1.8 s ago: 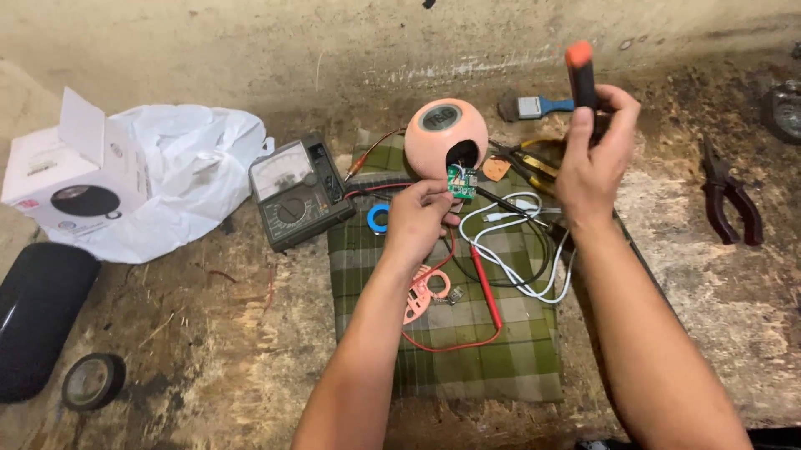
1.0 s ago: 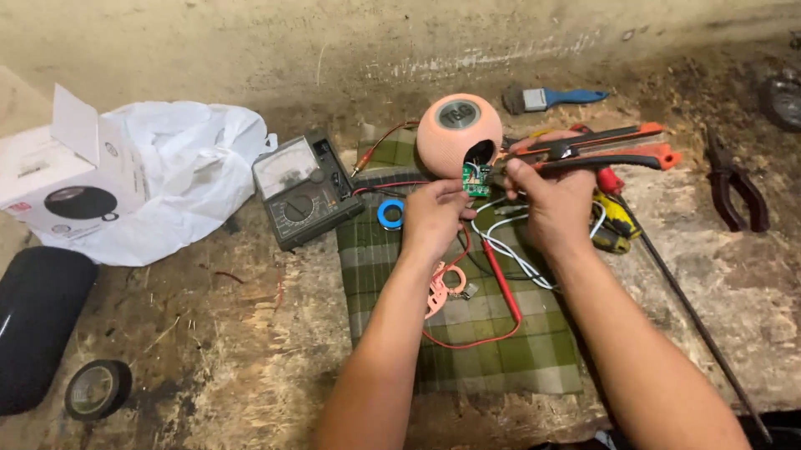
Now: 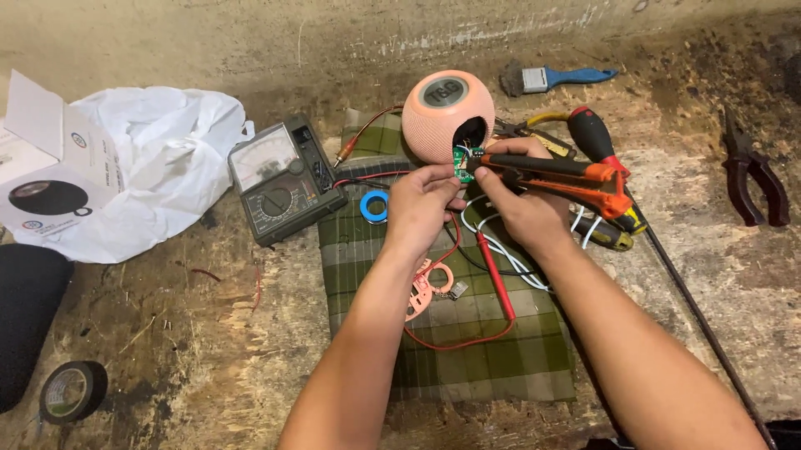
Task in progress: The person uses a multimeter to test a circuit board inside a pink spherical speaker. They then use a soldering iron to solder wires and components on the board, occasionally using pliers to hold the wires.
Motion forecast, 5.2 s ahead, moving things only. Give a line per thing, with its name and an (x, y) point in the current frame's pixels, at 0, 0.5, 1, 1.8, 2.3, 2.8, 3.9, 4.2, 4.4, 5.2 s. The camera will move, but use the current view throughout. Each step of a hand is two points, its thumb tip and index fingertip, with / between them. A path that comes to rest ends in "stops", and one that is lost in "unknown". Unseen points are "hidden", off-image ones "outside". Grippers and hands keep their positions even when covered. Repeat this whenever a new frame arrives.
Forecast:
orange and black utility knives: (556, 176) (546, 175) (550, 176) (555, 179) (568, 167) (558, 170) (551, 181) (551, 180) (551, 179) (568, 161)
right hand: (480, 167)/(492, 146) (477, 170)/(484, 151) (479, 169)/(486, 147) (478, 174)/(475, 157) (490, 168)/(490, 150) (485, 173)/(485, 157) (475, 173)/(475, 154) (473, 174)/(473, 154) (475, 173)/(473, 154) (487, 168)/(496, 141)

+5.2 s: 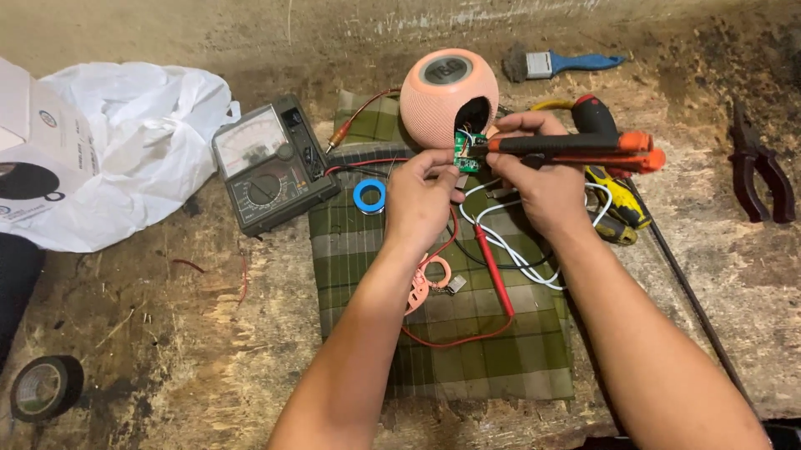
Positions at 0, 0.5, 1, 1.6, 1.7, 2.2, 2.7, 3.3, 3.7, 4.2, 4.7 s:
orange and black utility knives: (573, 150) (559, 157) (562, 156) (573, 153) (582, 148) (562, 157) (556, 164) (566, 159) (557, 165) stops
right hand: (488, 156)/(498, 126) (478, 165)/(485, 140) (483, 160)/(488, 135) (488, 156)/(498, 136) (499, 144)/(512, 126) (475, 160)/(481, 140) (475, 163)/(474, 144) (484, 160)/(488, 144) (478, 163)/(474, 147) stops

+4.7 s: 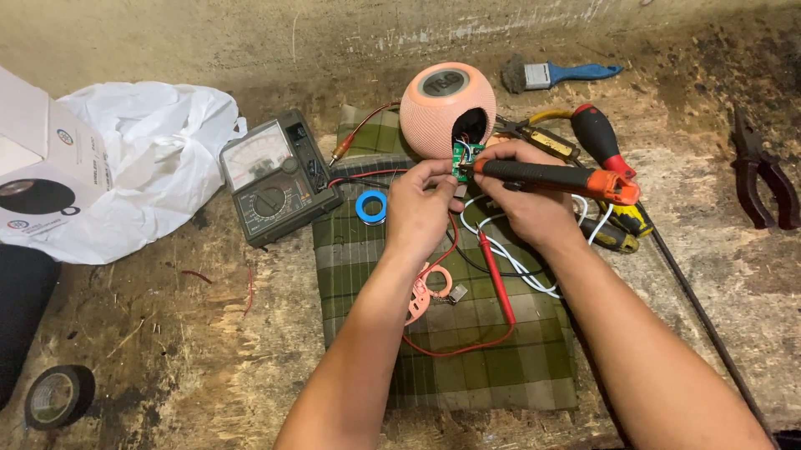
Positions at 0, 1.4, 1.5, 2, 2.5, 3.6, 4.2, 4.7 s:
orange and black utility knives: (556, 176) (572, 168) (567, 171) (569, 171) (563, 178) (562, 178) stops

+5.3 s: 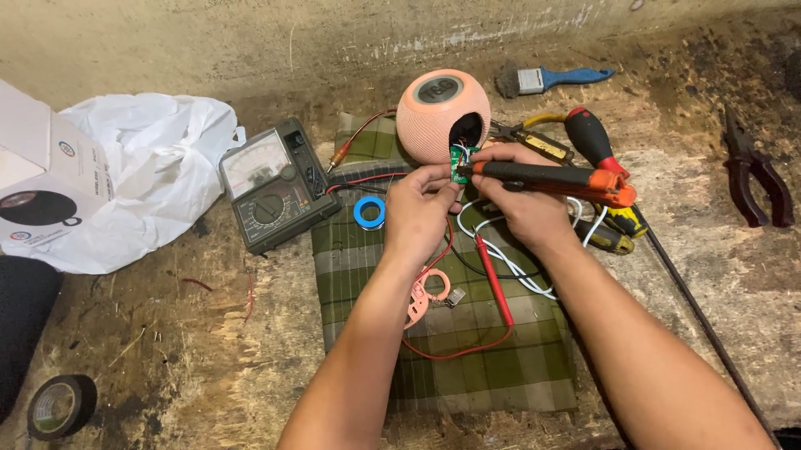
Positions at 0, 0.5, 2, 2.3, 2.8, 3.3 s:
orange and black utility knives: (552, 177) (562, 173) (577, 164) (570, 168) (547, 176) (546, 175)
right hand: (474, 176)/(473, 156) (481, 173)/(480, 154) (498, 155)/(502, 138) (490, 162)/(492, 144) (475, 168)/(477, 144) (475, 166)/(476, 151)

